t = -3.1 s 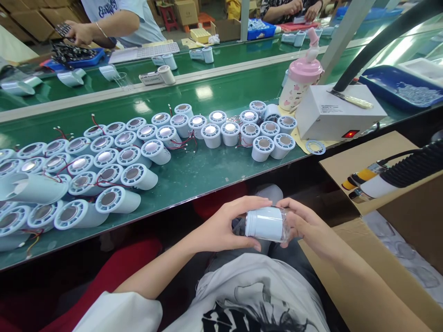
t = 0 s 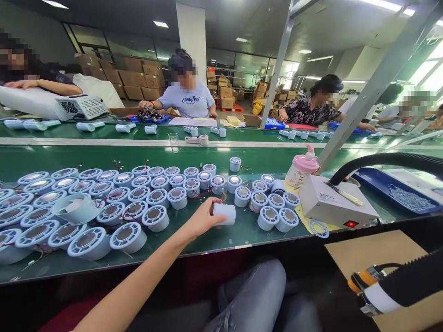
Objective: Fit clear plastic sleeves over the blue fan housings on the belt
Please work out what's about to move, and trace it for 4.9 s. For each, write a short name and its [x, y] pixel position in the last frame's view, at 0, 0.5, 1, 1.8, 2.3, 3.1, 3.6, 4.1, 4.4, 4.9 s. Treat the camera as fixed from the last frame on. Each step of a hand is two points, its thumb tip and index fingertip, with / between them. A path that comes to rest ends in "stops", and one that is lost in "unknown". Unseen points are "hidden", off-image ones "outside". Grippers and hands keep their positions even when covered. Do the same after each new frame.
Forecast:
light blue fan housing: [224, 215] [254, 295] [261, 289] [268, 292] [326, 307] [356, 308] [360, 319] [321, 326] [315, 330] [307, 330]
clear plastic sleeve: hidden [284, 278] [282, 288] [279, 298] [336, 319] [369, 322] outside outside outside outside
left hand: [228, 216]/[224, 205] [268, 279]/[267, 283] [270, 305]/[271, 279] [268, 322]/[274, 268] outside/[330, 291] [345, 300]/[349, 291] [362, 327]/[361, 302] outside/[329, 302] outside/[327, 307] outside/[321, 311]

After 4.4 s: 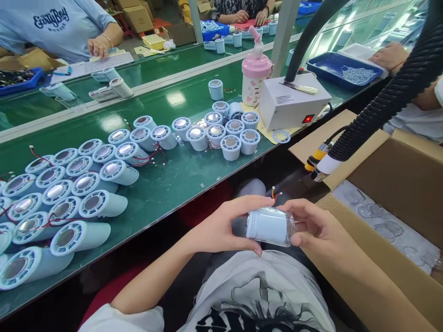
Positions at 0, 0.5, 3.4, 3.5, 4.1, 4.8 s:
light blue fan housing: [267, 227] [263, 229] [225, 67] [225, 67] [225, 67] hidden
light blue fan housing: [197, 138] [197, 138] [193, 146] [193, 144] [222, 206] [180, 225]
clear plastic sleeve: [277, 229] [272, 231] [225, 70] [225, 70] [225, 70] hidden
clear plastic sleeve: hidden hidden hidden hidden [302, 220] [214, 206]
left hand: [262, 261]/[278, 203] [257, 259]/[273, 209] [199, 153]/[194, 137] [202, 156]/[194, 138] [223, 184]/[232, 199] [184, 208]/[192, 213]
right hand: [287, 235]/[280, 212] [283, 210]/[275, 220] unknown

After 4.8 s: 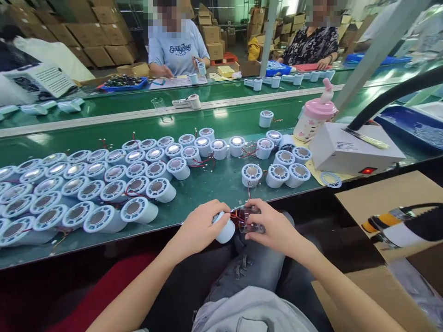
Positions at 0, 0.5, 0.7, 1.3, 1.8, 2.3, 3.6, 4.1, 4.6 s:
light blue fan housing: [223, 228] [232, 233] [245, 231] [268, 240] [275, 249] [305, 238] [335, 256] [310, 240] [292, 229]
clear plastic sleeve: [251, 221] [255, 227] [262, 233] [279, 243] [284, 251] [317, 248] hidden hidden hidden
left hand: [231, 214]/[233, 221] [239, 226]/[244, 225] [256, 257]/[255, 218] [270, 256]/[273, 220] [271, 282]/[283, 227] [304, 255]/[308, 214] [351, 248]/[335, 243] unknown
right hand: [249, 234]/[249, 229] [252, 242]/[248, 240] [259, 232]/[263, 245] [279, 262]/[274, 233] [289, 265]/[287, 240] [326, 257]/[320, 239] unknown

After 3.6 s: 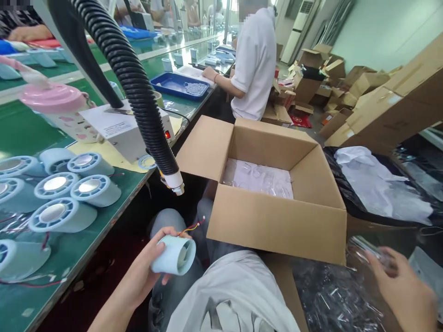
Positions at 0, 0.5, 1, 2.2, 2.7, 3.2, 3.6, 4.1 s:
light blue fan housing: [174, 255] [160, 261] [148, 265] [142, 299] [139, 298] [133, 314] [135, 314] [139, 315]
clear plastic sleeve: hidden hidden [264, 182] [153, 290] [151, 287] [143, 303] [145, 303] [150, 303]
right hand: [362, 253]/[374, 250] [271, 177]/[273, 179] [257, 184]/[259, 185] [149, 272]/[170, 281] [168, 298]/[147, 283] [155, 306]/[145, 278] [146, 288]/[157, 271] [145, 266]/[161, 291]

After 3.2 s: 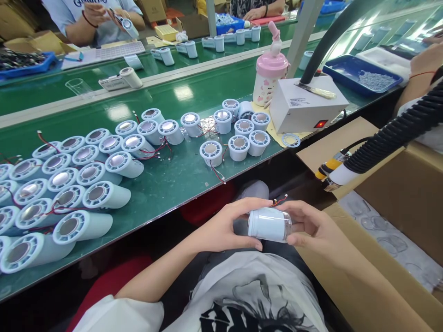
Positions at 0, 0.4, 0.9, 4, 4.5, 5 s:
light blue fan housing: [211, 153] [211, 153] [211, 153] [211, 203] [239, 220] [237, 214]
clear plastic sleeve: hidden hidden hidden hidden [292, 217] [260, 209]
left hand: [264, 255]/[274, 204] [261, 255]/[276, 207] [262, 260]/[277, 212] [209, 179]/[218, 193] [247, 198]/[250, 211] [248, 209]/[251, 213]
right hand: [284, 236]/[277, 212] [286, 220]/[278, 213] [282, 204]/[273, 227] unknown

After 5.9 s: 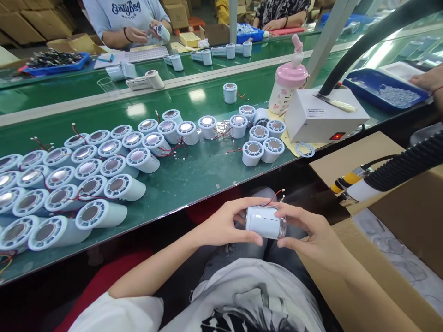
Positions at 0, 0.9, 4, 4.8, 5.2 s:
light blue fan housing: [263, 222] [268, 230] [272, 76] stops
light blue fan housing: [207, 126] [207, 126] [228, 188] [244, 224] [251, 228]
clear plastic sleeve: [273, 224] [278, 232] [272, 79] stops
clear plastic sleeve: hidden hidden hidden [276, 270] [275, 220]
left hand: [266, 248]/[272, 202] [265, 260]/[280, 212] [231, 164]/[241, 181] [256, 204]/[256, 214] [265, 225]/[267, 224]
right hand: [277, 240]/[275, 219] [287, 219]/[279, 218] unknown

